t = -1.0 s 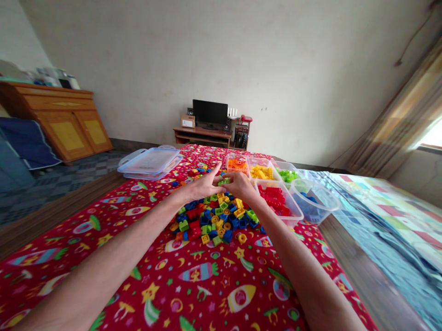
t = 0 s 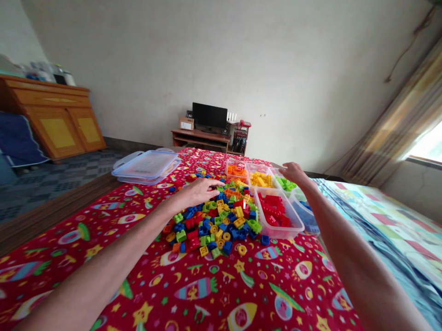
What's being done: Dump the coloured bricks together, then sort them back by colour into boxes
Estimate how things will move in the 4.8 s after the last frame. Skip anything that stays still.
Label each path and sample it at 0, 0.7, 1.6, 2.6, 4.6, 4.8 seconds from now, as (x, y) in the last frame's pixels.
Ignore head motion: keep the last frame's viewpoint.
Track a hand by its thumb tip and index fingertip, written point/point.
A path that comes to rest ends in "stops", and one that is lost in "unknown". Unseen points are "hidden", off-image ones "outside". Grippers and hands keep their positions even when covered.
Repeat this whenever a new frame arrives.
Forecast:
left hand: (219, 192)/(225, 186) (212, 200)/(223, 196) (220, 198)/(224, 196) (228, 195)/(230, 191) (213, 196)/(222, 197) (213, 196)/(222, 197)
right hand: (281, 170)/(280, 168) (245, 194)/(239, 191) (243, 196)/(233, 191) (251, 189)/(246, 185) (243, 163)/(243, 162) (244, 175)/(240, 178)

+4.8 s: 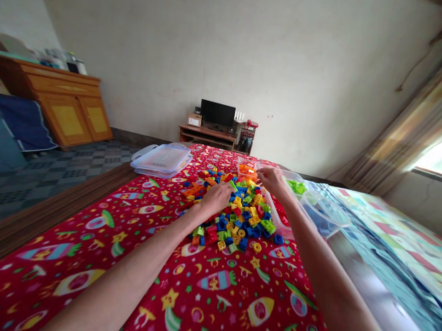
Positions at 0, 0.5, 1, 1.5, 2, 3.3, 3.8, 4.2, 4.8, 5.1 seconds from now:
small green brick: hidden hidden hidden hidden (248, 192) (252, 188) (282, 176) hidden hidden hidden
left hand: (227, 193)/(235, 194) (228, 193)/(235, 194) (227, 193)/(236, 193) (220, 197)/(228, 190) (226, 198)/(228, 198) (238, 191)/(240, 192) (228, 202)/(231, 202) (225, 202)/(230, 200) (224, 200)/(225, 202) (226, 195)/(228, 193)
right hand: (259, 175)/(254, 177) (253, 196)/(248, 198) (249, 199)/(247, 194) (247, 196)/(243, 195) (247, 195)/(243, 196) (248, 190)/(244, 188) (279, 177)/(274, 176) (296, 171)/(298, 167) (249, 190)/(244, 188) (249, 202)/(241, 198)

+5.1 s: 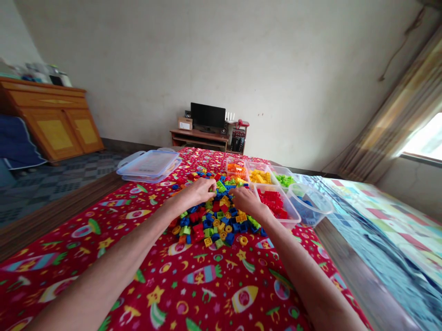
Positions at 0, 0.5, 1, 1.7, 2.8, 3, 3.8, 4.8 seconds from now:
left hand: (213, 194)/(215, 192) (215, 193)/(224, 181) (220, 192)/(227, 184) (235, 195)/(232, 194) (219, 173)/(226, 178) (216, 170)/(220, 172) (217, 179)/(220, 179) (225, 197)/(228, 194)
right hand: (236, 199)/(229, 196) (234, 202)/(227, 194) (227, 189)/(227, 188) (224, 185)/(229, 193) (216, 199)/(212, 193) (217, 198)/(214, 196) (282, 157)/(283, 156) (251, 189)/(247, 193)

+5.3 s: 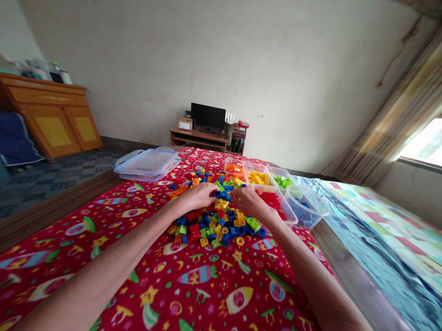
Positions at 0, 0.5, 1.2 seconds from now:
left hand: (215, 198)/(218, 196) (215, 184)/(215, 183) (219, 192)/(214, 194)
right hand: (236, 199)/(233, 202) (232, 206)/(222, 207) (231, 205)/(227, 204)

